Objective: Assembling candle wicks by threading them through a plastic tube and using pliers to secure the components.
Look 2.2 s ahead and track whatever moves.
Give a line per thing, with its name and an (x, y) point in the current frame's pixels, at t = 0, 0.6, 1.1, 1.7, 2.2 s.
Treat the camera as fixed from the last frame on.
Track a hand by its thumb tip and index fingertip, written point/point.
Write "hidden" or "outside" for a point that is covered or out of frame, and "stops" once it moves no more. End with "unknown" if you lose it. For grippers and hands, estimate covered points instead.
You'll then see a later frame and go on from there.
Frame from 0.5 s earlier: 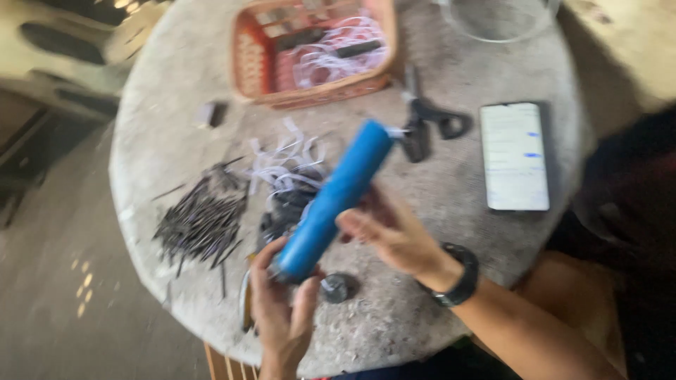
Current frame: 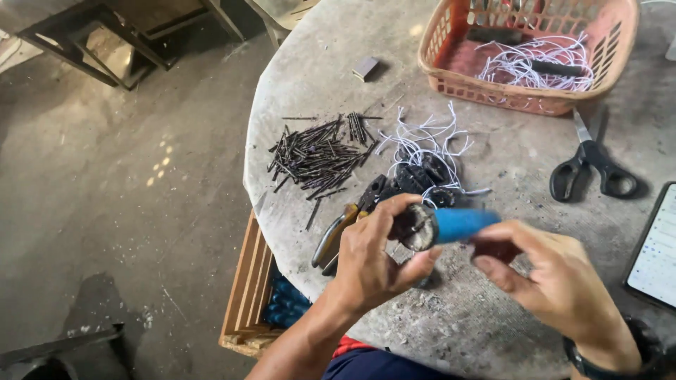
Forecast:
blue plastic tube with black end cap: (449, 225) (519, 256) (506, 258) (526, 257) (531, 255)
left hand: (434, 250)/(415, 202) (425, 259)/(434, 214) (434, 251)/(441, 212) (444, 250)/(447, 214) (452, 252)/(452, 213)
right hand: (479, 267)/(477, 246) (464, 271)/(456, 217) (471, 274)/(455, 215) (474, 269)/(452, 213) (482, 270)/(462, 212)

